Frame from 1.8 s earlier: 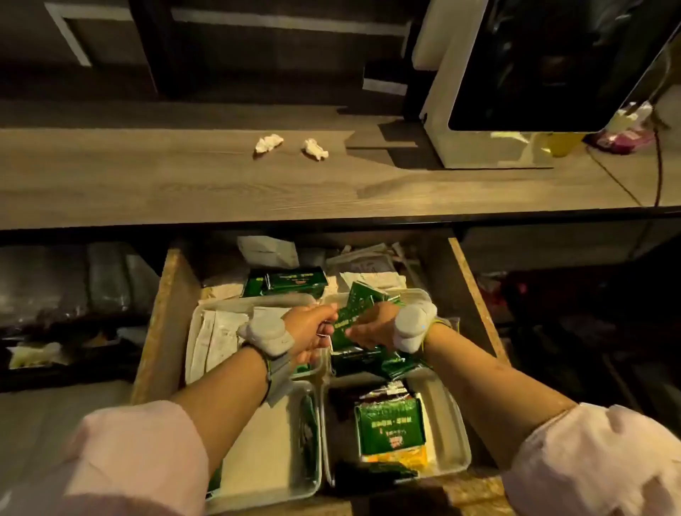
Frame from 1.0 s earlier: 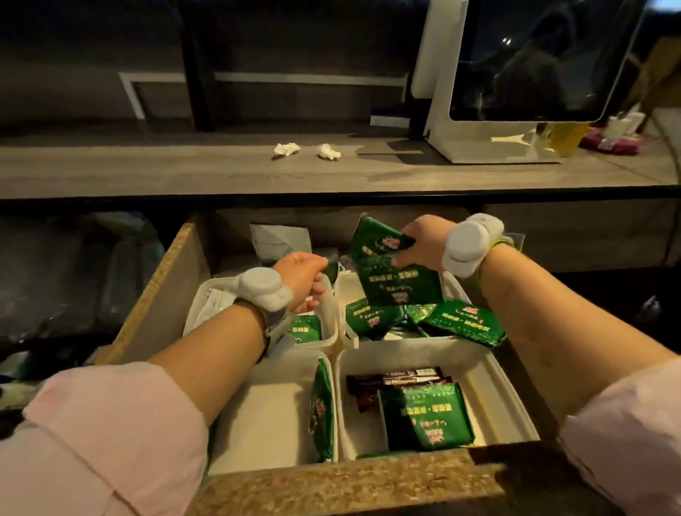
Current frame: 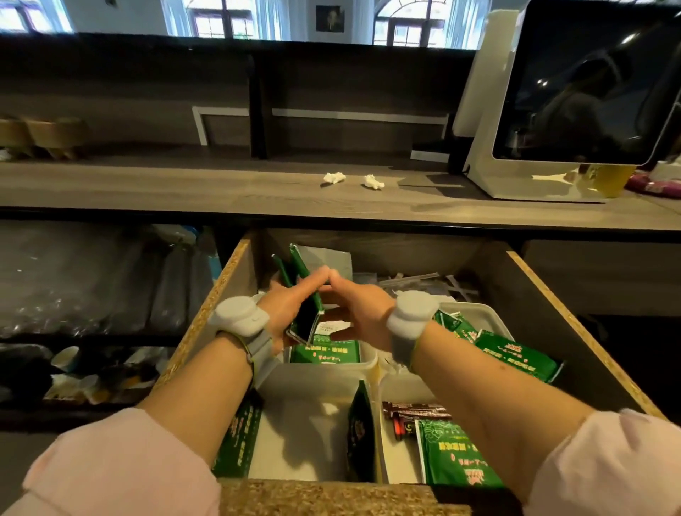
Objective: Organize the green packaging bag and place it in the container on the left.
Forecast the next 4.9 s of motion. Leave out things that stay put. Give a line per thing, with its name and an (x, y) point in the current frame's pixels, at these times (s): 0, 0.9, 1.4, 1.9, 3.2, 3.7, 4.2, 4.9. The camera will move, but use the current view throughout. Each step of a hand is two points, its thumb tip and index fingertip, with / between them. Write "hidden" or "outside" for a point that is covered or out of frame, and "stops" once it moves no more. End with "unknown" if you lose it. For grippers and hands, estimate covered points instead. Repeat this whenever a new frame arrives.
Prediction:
green packet: (292, 298) (283, 311) (292, 338) (277, 363) (253, 459) hidden hidden hidden
green packet: (308, 293) (294, 306) (301, 334) (285, 359) (260, 460) hidden hidden hidden
green packet: (325, 351) (327, 294) (310, 332) (293, 357) (267, 457) hidden hidden hidden
green packet: (361, 434) (361, 434) (361, 434) (338, 423) hidden hidden hidden hidden
green packet: (458, 454) (458, 454) (458, 454) (458, 454) (458, 454) (458, 454) (459, 434) (373, 331)
bunch of green packets: (452, 322) (452, 322) (452, 322) (452, 322) (452, 322) (452, 322) (452, 322) (414, 340)
left hand: (335, 269)/(309, 283) (314, 274)/(310, 291) (323, 314)/(320, 325) (316, 342)/(304, 347) (267, 434)/(267, 444) (360, 401)/(356, 416) (413, 343)/(412, 350) (374, 312)/(375, 305)
right hand: (325, 275)/(306, 294) (334, 289)/(340, 296) unknown

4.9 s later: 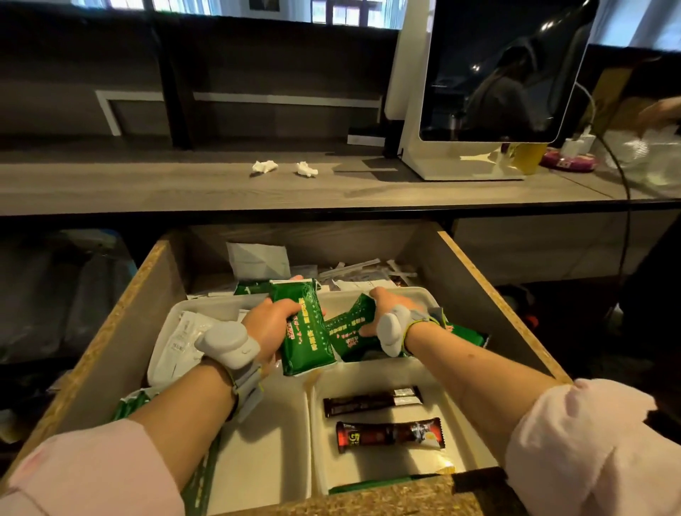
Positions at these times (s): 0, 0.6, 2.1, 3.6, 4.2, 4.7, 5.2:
green packet: (302, 326) (313, 326) (300, 331) (203, 405) (188, 477) (198, 459) hidden
bunch of green packets: (351, 328) (329, 321) (316, 326) (219, 404) (206, 473) (215, 452) hidden
green packet: (464, 334) (464, 334) (331, 316) (246, 394) (226, 464) (235, 446) hidden
left hand: (301, 306)/(305, 298) (346, 289)/(321, 261) (315, 277)/(350, 294) (261, 360)/(259, 382) (236, 396)/(244, 411) (209, 438)/(192, 446) (247, 442)/(242, 458)
right hand: (365, 326)/(374, 303) (309, 262)/(302, 272) (318, 275)/(317, 267) (243, 362)/(239, 371) (245, 431)/(236, 436) (251, 427)/(241, 436) (267, 399)/(257, 407)

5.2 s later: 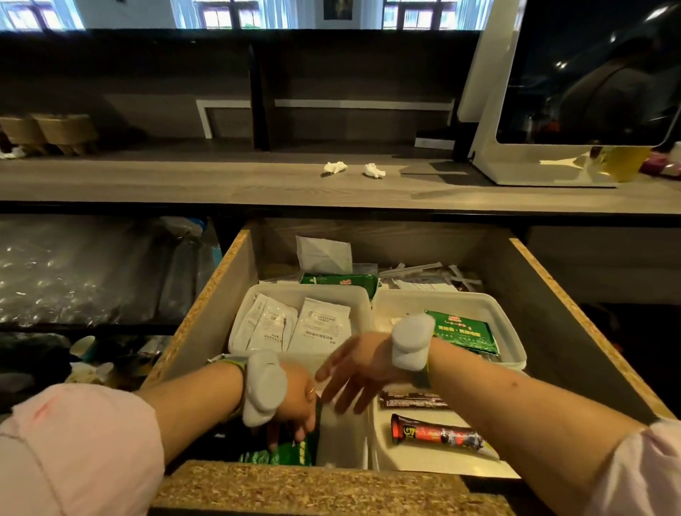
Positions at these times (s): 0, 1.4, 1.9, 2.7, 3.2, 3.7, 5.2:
bunch of green packets: (461, 332) (362, 297) (349, 321) (311, 298) (305, 307) (304, 327) (324, 397)
green packet: (339, 281) (339, 281) (339, 281) (342, 276) (333, 251) (324, 291) (331, 401)
left hand: (311, 416)/(305, 431) (366, 274)/(388, 289) (348, 318)/(353, 312) (311, 279)/(305, 275) (292, 276)/(303, 279) (319, 282)/(313, 293) (328, 397)/(343, 352)
right hand: (332, 380)/(321, 386) (362, 278)/(351, 291) (430, 352)/(440, 322) (357, 281)/(358, 267) (350, 252)/(354, 253) (339, 269)/(337, 273) unknown

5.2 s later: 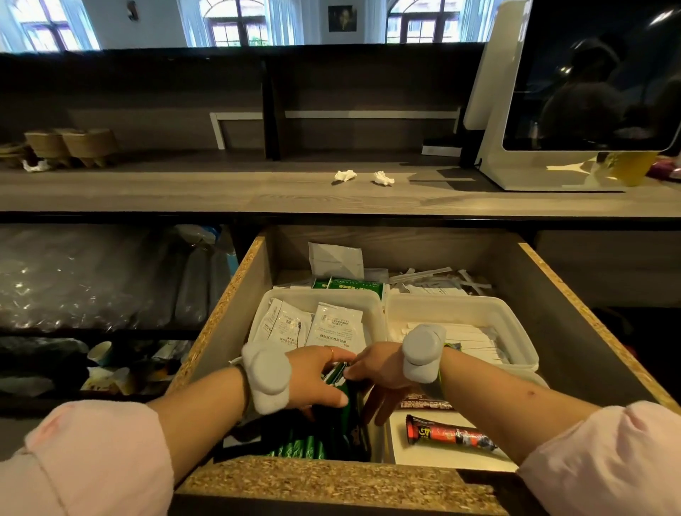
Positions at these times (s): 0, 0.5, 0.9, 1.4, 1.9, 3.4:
bunch of green packets: (338, 399) (342, 424) stops
green packet: (347, 402) (355, 424) (359, 424) (359, 424) hidden hidden
pair of green packets: (349, 286) (349, 286) (349, 286) (349, 286) (334, 286) (346, 298)
left hand: (345, 397)/(358, 353) (362, 373)/(361, 358) (345, 397)/(343, 407) (321, 312)/(328, 318) (319, 300)/(326, 303) (325, 257)/(363, 278)

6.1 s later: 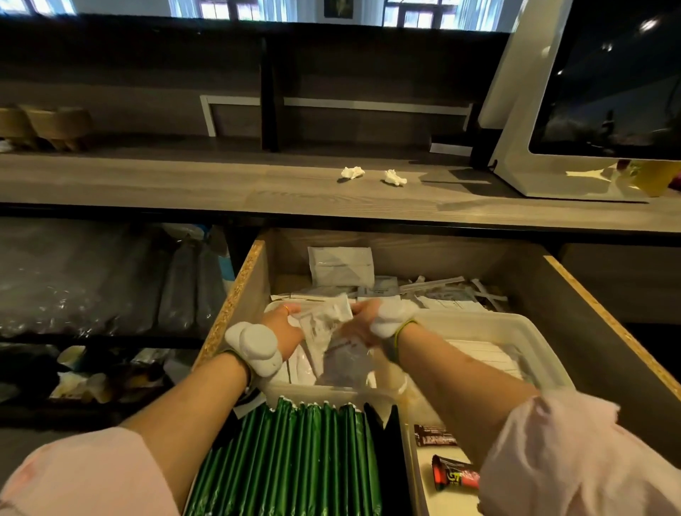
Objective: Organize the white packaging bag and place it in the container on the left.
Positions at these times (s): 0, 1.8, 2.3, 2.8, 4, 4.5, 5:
bunch of white packets: (325, 338) (322, 354) (320, 353) (316, 352) (329, 298) (336, 321) (332, 323)
white packet: (342, 266) (342, 266) (342, 266) (342, 266) hidden hidden (392, 275)
left hand: (302, 325)/(299, 301) (296, 347)/(304, 333) (305, 341)/(314, 318) (304, 371)/(315, 367) (321, 271)/(341, 292) (325, 316)/(313, 280) (317, 316)/(331, 304)
right hand: (339, 332)/(341, 326) (347, 340)/(345, 332) (344, 370)/(334, 340) (341, 371)/(325, 333) (359, 324)/(339, 323) (385, 302)/(386, 298) (392, 264)/(385, 262)

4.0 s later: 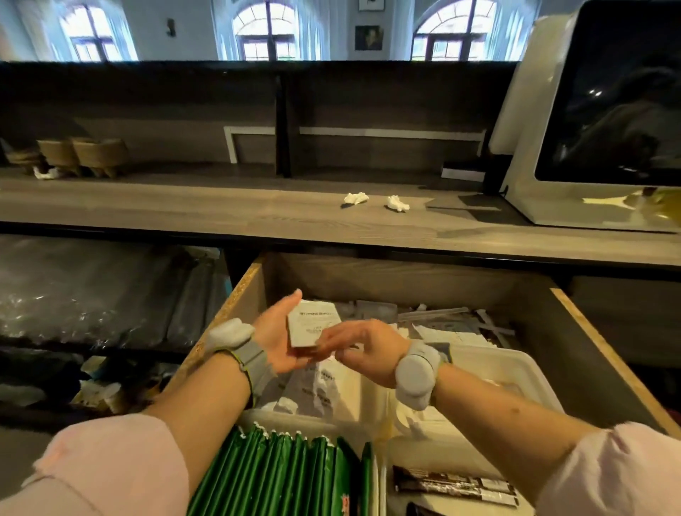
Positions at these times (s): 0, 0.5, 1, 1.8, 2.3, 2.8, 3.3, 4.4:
bunch of white packets: (314, 325) (322, 347) (319, 349) (315, 337) (316, 343) (314, 351) (308, 373) (317, 379)
white packet: hidden hidden (381, 305) (353, 350) (349, 355) (346, 366) (337, 375) (335, 383)
white packet: hidden hidden hidden hidden hidden hidden (360, 319) (349, 381)
left hand: (306, 297)/(329, 318) (309, 343)/(303, 305) (303, 341)/(320, 330) (338, 335)/(326, 317) (335, 336)/(325, 315) (334, 345)/(326, 320) (324, 346)/(330, 329) (320, 389)/(336, 349)
right hand: (337, 353)/(318, 350) (378, 330)/(382, 326) (384, 291)/(379, 290) (395, 342)/(380, 345) unknown

